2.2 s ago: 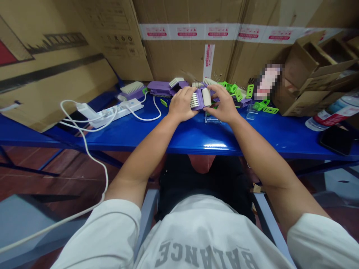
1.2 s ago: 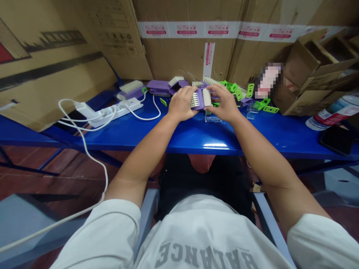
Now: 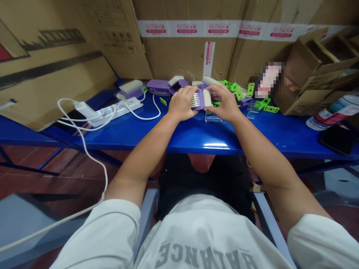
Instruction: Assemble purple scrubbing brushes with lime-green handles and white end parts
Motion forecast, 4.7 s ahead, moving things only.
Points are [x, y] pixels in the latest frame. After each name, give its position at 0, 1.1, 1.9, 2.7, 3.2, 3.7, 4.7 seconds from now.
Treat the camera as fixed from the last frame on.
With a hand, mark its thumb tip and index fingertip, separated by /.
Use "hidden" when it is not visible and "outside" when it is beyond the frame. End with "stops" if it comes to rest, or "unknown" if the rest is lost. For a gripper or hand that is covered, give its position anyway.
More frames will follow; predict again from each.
clear plastic end cap: [212, 117] [212, 117] [212, 117] [209, 116] [209, 112] [210, 108] [214, 102]
right hand: [199, 113]/[201, 90] [199, 113]/[201, 91] [202, 112]/[201, 102] [201, 126]/[200, 117] [204, 121]/[203, 114] [207, 118]/[202, 99] [209, 111]/[206, 94]

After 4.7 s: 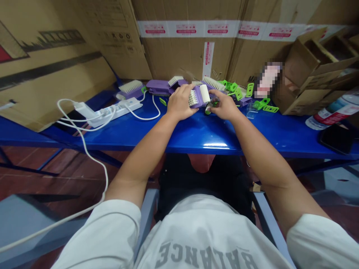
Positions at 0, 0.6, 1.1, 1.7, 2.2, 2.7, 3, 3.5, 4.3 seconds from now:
clear plastic end cap: [213, 102] [215, 96] [216, 96] [216, 95] [216, 95] [215, 95] [214, 95] [214, 97] [211, 100]
right hand: [209, 111]/[205, 94] [204, 105]/[211, 81] [203, 108]/[211, 89] [200, 110]/[209, 82] [202, 108]/[211, 86] [201, 110]/[210, 85] [201, 111]/[209, 84] [199, 114]/[205, 86] [199, 114]/[203, 88]

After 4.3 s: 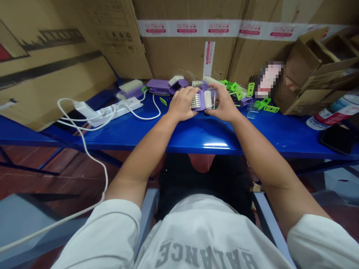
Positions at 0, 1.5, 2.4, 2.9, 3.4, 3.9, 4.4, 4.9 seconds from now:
right hand: [199, 114]/[203, 87] [201, 116]/[201, 91] [202, 118]/[201, 93] stops

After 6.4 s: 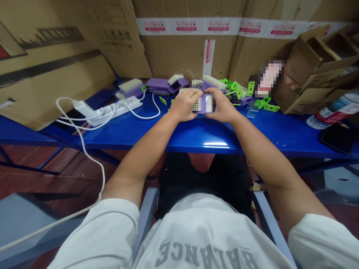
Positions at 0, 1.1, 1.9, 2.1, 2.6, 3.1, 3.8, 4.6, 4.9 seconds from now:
purple scrubbing brush with white roller: [197, 103] [197, 103] [197, 103] [197, 103] [197, 103] [197, 103] [197, 102] [197, 93] [195, 93]
clear plastic end cap: [210, 103] [210, 103] [210, 104] [210, 104] [210, 104] [209, 104] [211, 102] [215, 96] [214, 96]
left hand: [194, 111]/[203, 93] [194, 112]/[203, 93] [194, 112]/[204, 93] [194, 112]/[204, 93] [194, 111]/[203, 93] [195, 112]/[203, 93] [194, 110]/[203, 92] [195, 101]/[189, 77] [191, 99]/[189, 77]
right hand: [201, 117]/[202, 94] [201, 117]/[203, 95] [201, 117]/[202, 95] [202, 117]/[202, 95] [203, 115]/[202, 95] [203, 116]/[202, 95] [202, 115]/[202, 94] [200, 109]/[206, 86] [200, 109]/[205, 85]

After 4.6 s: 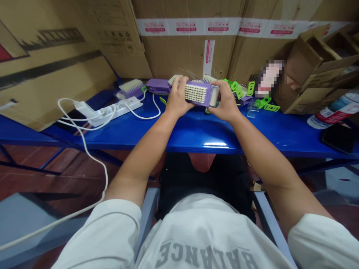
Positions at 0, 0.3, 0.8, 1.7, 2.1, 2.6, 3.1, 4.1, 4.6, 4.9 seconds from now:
purple scrubbing brush with white roller: [197, 93] [195, 93] [191, 84] [144, 83] [139, 83] [144, 81] [144, 81] [129, 81] [127, 83] [126, 81]
clear plastic end cap: [215, 96] [214, 96] [212, 77] hidden hidden hidden hidden hidden hidden hidden
left hand: [195, 101]/[189, 77] [191, 100]/[189, 77] [193, 101]/[184, 78] [153, 81]/[137, 87] [148, 95]/[127, 87] [152, 95]/[131, 82] [152, 96]/[129, 79] [143, 91]/[120, 73] [129, 92]/[116, 77] [115, 87]/[117, 79]

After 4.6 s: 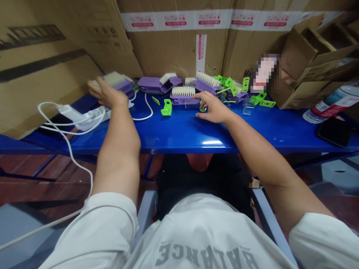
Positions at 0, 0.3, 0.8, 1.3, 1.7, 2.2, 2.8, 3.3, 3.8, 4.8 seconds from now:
purple scrubbing brush with open end: [150, 84] [150, 84] [150, 84] [150, 84] [150, 84] [155, 77] [157, 63] [151, 52] [137, 36] [142, 8]
left hand: [120, 93]/[104, 78] [103, 88]/[105, 79] [129, 94]/[123, 83] [149, 101]/[142, 79] [153, 99]/[154, 80] [157, 94]/[156, 78] [155, 87]/[145, 73] [161, 82]/[138, 67] [158, 69]/[145, 58] [141, 63]/[163, 72]
right hand: [198, 116]/[189, 100] [198, 116]/[189, 101] [198, 117]/[189, 102] [196, 119]/[187, 106] [188, 125]/[181, 124] [185, 128]/[179, 125] [185, 134]/[180, 133] [186, 131]/[181, 132] [185, 128]/[182, 127] [178, 125]/[160, 114]

